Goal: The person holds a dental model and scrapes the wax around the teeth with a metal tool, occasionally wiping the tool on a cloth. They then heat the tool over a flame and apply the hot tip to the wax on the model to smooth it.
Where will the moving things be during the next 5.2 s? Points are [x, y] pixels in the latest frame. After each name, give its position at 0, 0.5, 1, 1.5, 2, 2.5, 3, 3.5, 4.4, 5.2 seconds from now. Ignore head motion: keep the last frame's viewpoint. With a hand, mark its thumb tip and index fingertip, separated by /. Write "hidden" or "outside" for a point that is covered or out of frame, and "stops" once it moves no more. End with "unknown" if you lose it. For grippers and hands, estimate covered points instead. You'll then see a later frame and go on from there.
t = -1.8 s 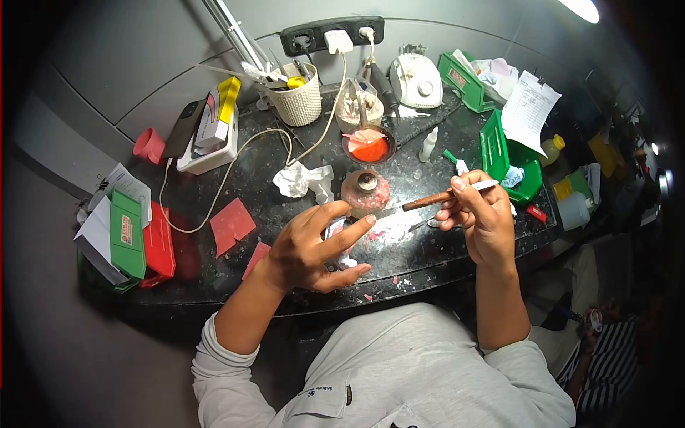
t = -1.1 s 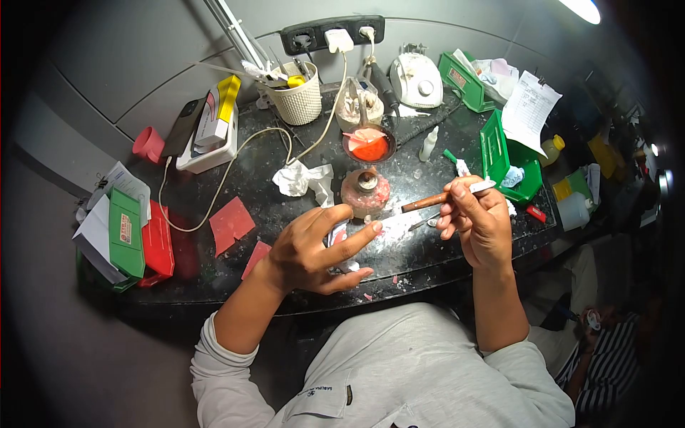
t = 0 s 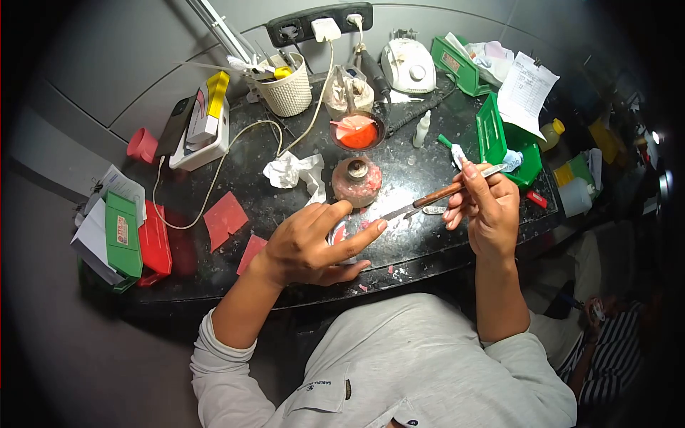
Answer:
wax knife with wooden handle: [439, 195] [436, 194] [425, 194] [431, 183] [429, 147] [424, 141] [424, 142] [424, 146] [424, 149] [421, 151]
white dental model with pink wax: [338, 235] [336, 234] [336, 238] [310, 221] [247, 176] stops
left hand: [365, 257]/[382, 225] [360, 257]/[370, 221] [362, 269]/[362, 224] [341, 237]/[310, 198] [280, 175]/[239, 149] [273, 170]/[234, 148] stops
right hand: [471, 161]/[456, 176] [470, 162]/[455, 174] [458, 164]/[442, 174] [467, 151]/[450, 162] [453, 120]/[444, 129] [439, 133]/[433, 128] [438, 137]/[434, 131] [439, 142]/[436, 133] [440, 149]/[436, 135] [432, 157]/[430, 136]

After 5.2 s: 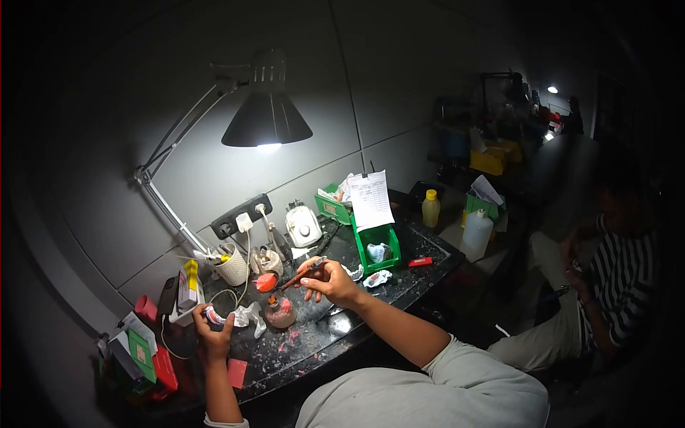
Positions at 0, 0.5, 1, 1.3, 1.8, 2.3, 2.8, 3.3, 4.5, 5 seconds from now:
wax knife with wooden handle: [295, 278] [297, 277] [296, 277] [294, 282] [302, 287] [307, 289] [311, 293] [311, 284] [302, 247] [302, 252]
white dental model with pink wax: [214, 318] [212, 317] [212, 317] [214, 317] [215, 317] [215, 317] [214, 316] [216, 317] [231, 315] [239, 318]
left hand: [230, 313]/[208, 302] [229, 313]/[208, 302] [228, 314]/[206, 301] [229, 315]/[207, 301] [229, 314]/[208, 300] [229, 314]/[209, 301] [229, 315]/[208, 301] [232, 316]/[207, 302] [249, 319]/[222, 295] [257, 324]/[234, 297]
right hand: [302, 278]/[299, 268] [305, 275]/[298, 267] [303, 275]/[295, 270] [302, 274]/[296, 271] [301, 275]/[301, 278] [301, 276]/[304, 278] [303, 276]/[309, 276] [310, 265]/[312, 267] [313, 238]/[308, 231] [314, 245]/[313, 237]

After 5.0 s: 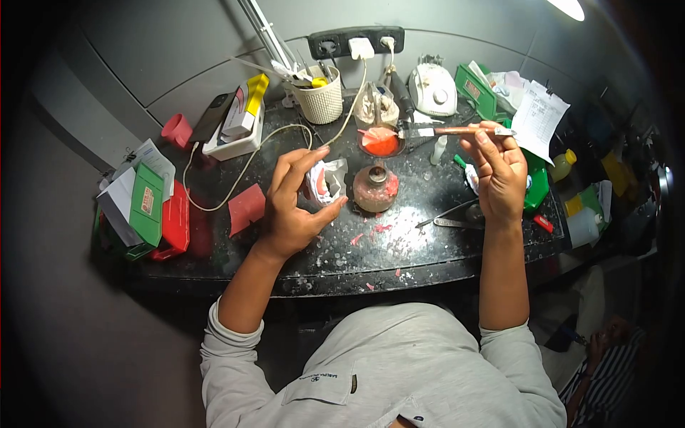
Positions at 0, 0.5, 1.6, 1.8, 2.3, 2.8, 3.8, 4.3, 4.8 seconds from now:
wax knife with wooden handle: [456, 131] [444, 145] [432, 159] [420, 171] [400, 189] stops
white dental model with pink wax: [319, 183] [324, 186] [332, 198] [336, 202] stops
left hand: [341, 200]/[325, 148] [351, 206]/[332, 151] [360, 221]/[335, 168] [356, 221]/[338, 172] [358, 226]/[345, 175] stops
right hand: [481, 132]/[482, 121] [462, 149]/[470, 133] [453, 162]/[463, 145] [446, 170]/[452, 151] [422, 189]/[427, 165] [420, 191]/[425, 168] [420, 193]/[428, 170] [421, 193]/[429, 174] [417, 194]/[428, 177]

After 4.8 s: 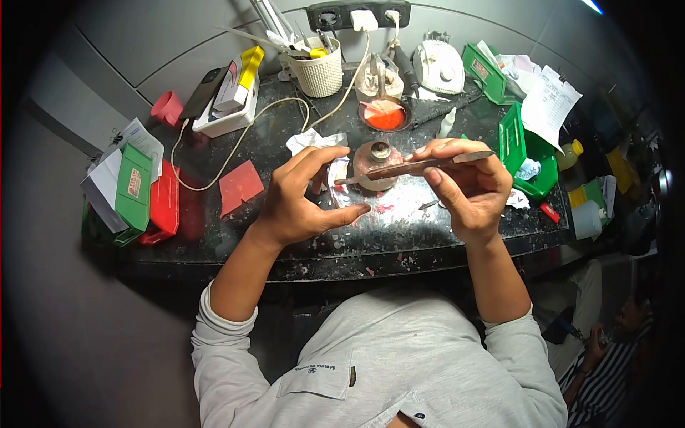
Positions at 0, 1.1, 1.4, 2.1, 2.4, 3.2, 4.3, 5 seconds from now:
wax knife with wooden handle: [404, 169] [470, 125] [455, 125] [410, 164] [407, 166] [407, 165] [453, 122] [406, 164]
right hand: [427, 173]/[440, 155] [489, 134]/[499, 118] [470, 135]/[487, 126] [431, 168]/[439, 146] [429, 172]/[437, 148] [429, 169]/[438, 147] [474, 129]/[482, 114] [427, 169]/[433, 143]

